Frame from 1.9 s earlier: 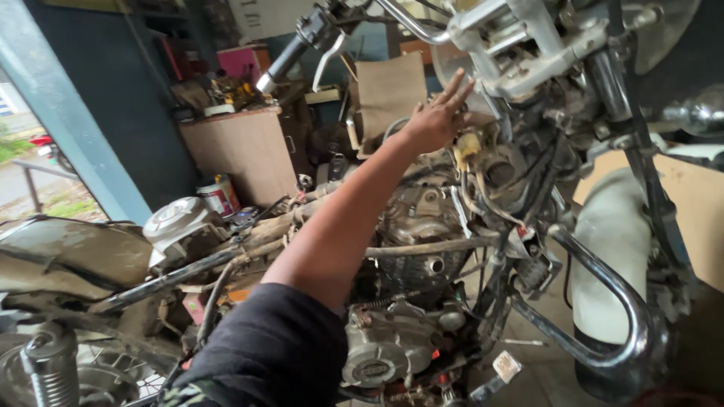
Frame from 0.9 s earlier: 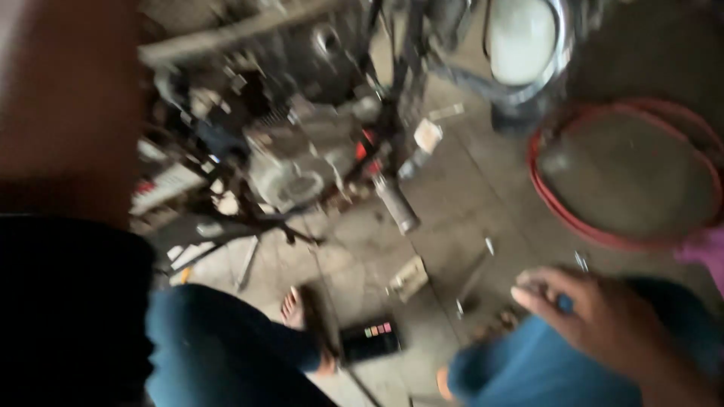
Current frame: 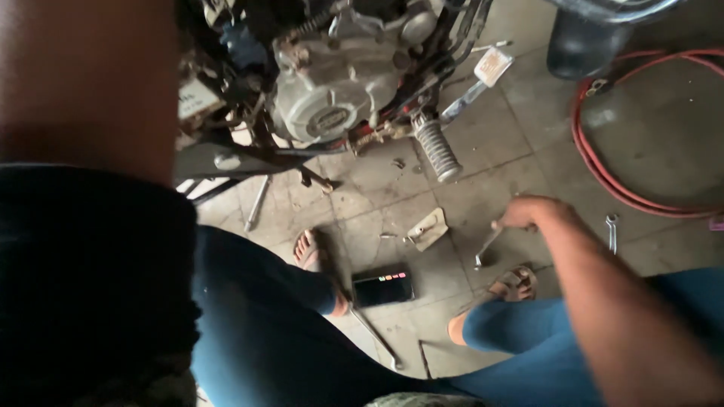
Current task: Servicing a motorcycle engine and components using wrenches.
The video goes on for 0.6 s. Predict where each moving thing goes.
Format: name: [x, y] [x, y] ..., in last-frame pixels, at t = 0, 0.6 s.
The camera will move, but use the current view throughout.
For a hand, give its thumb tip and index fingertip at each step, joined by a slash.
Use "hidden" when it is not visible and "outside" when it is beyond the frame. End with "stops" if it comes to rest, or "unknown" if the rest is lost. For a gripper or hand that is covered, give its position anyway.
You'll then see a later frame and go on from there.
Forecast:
long offset ring wrench: [490, 242] [530, 230]
left hand: [363, 125]/[365, 72] [337, 195]/[336, 147]
right hand: [493, 232]/[510, 223] [510, 228]/[523, 234]

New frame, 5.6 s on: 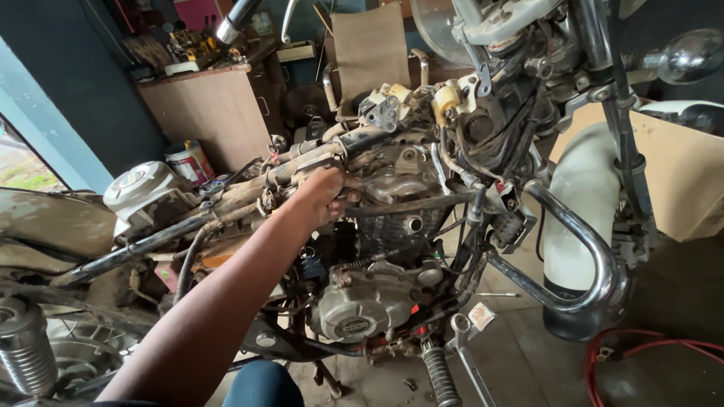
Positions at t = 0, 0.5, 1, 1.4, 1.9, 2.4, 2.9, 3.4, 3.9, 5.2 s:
long offset ring wrench: hidden hidden hidden [421, 195] [396, 187] [400, 184] [408, 178] [424, 175] [432, 175] [410, 176]
left hand: [354, 180]/[356, 182] [354, 184]/[363, 187] [381, 202]/[385, 202] [390, 206]/[389, 207] [396, 203]/[399, 205] [390, 200]/[391, 195] [381, 201]/[379, 201] [370, 200]/[368, 198] [364, 194]/[365, 191] [386, 200]/[385, 202]

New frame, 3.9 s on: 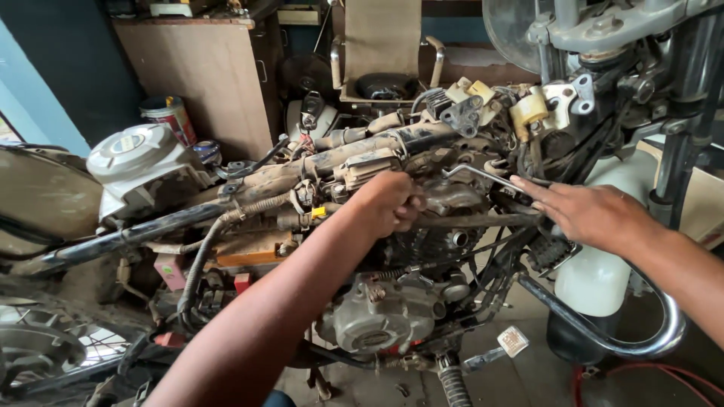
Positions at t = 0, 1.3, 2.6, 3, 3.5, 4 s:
short open-end wrench: hidden [442, 186] [440, 184] [428, 192] [437, 197] [443, 188]
left hand: [414, 195]/[418, 191] [444, 205]/[445, 208] [437, 200]/[440, 197] [421, 195]/[427, 196] [434, 204]/[440, 203] [443, 202]/[443, 205]
right hand: [548, 214]/[515, 176] [525, 219]/[510, 186] [542, 224]/[512, 178] [549, 215]/[514, 172] [552, 219]/[529, 176] [541, 214]/[530, 182]

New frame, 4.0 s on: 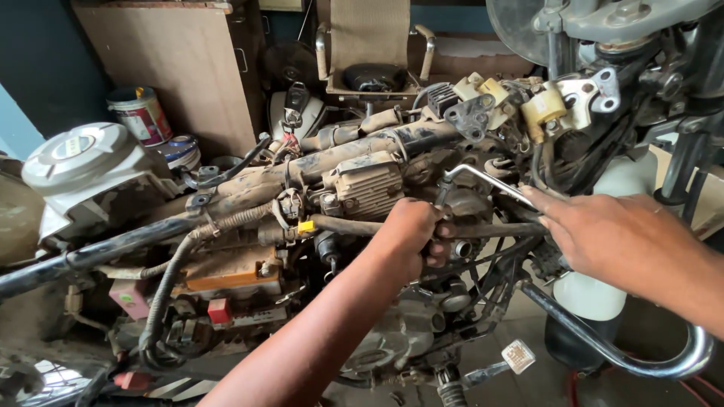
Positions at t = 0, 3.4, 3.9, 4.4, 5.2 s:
long offset ring wrench: [500, 185] hidden hidden [369, 352] [369, 332]
short open-end wrench: [442, 196] hidden hidden [446, 317] [424, 299]
right hand: [550, 227]/[537, 191] [453, 178]/[456, 174] [471, 204]/[472, 188] [470, 203]/[471, 186] [463, 239]/[462, 227]

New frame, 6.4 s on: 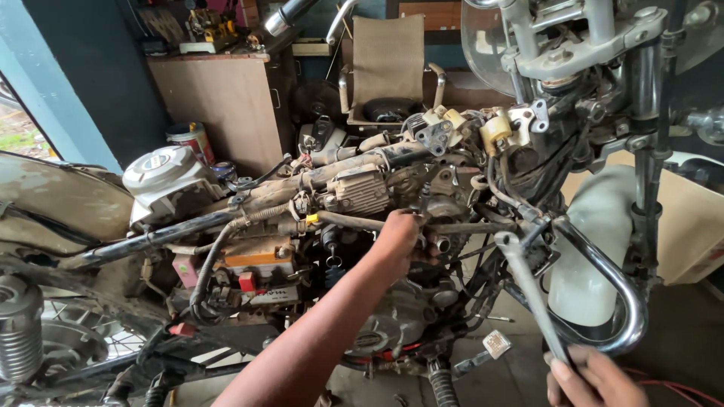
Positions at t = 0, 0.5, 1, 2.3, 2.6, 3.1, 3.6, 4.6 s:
long offset ring wrench: [537, 303] [474, 230] [454, 217] [462, 205] [463, 203] [472, 190] [563, 249] [565, 275]
short open-end wrench: [420, 207] [420, 213] [422, 224] [420, 226] [443, 246] [442, 248] [437, 219] [429, 171]
left hand: [421, 215]/[434, 220] [419, 228]/[427, 224] [421, 234]/[421, 219] [421, 242]/[421, 219] [424, 263]/[428, 244] [420, 231]/[421, 226] [426, 184]/[421, 188] [423, 186]/[412, 180]
right hand: [558, 364]/[555, 356] [475, 251]/[478, 233] [451, 223]/[452, 203] [484, 229]/[478, 208] [483, 224]/[477, 205] [491, 217]/[486, 193] [586, 319]/[584, 283] [608, 349]/[594, 307]

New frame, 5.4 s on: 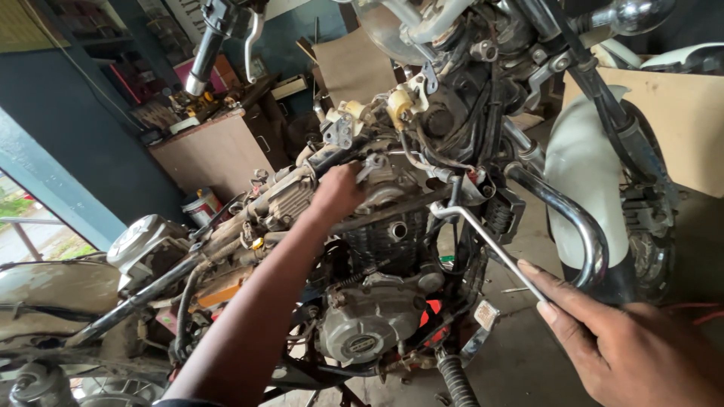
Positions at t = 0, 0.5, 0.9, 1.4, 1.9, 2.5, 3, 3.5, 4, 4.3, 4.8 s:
long offset ring wrench: [496, 248] [502, 258] [505, 258] [509, 262] [513, 270] [521, 275] [523, 283] [524, 294] [524, 305] [523, 304] [527, 312]
right hand: [551, 314]/[535, 269] [559, 323]/[541, 279] [562, 321]/[544, 278] [559, 327]/[539, 282] [561, 329]/[543, 285] [571, 332]/[549, 289] [575, 338]/[553, 287] [579, 343]/[557, 302] [573, 351]/[548, 316] [571, 348]/[550, 311] [575, 352]/[552, 316]

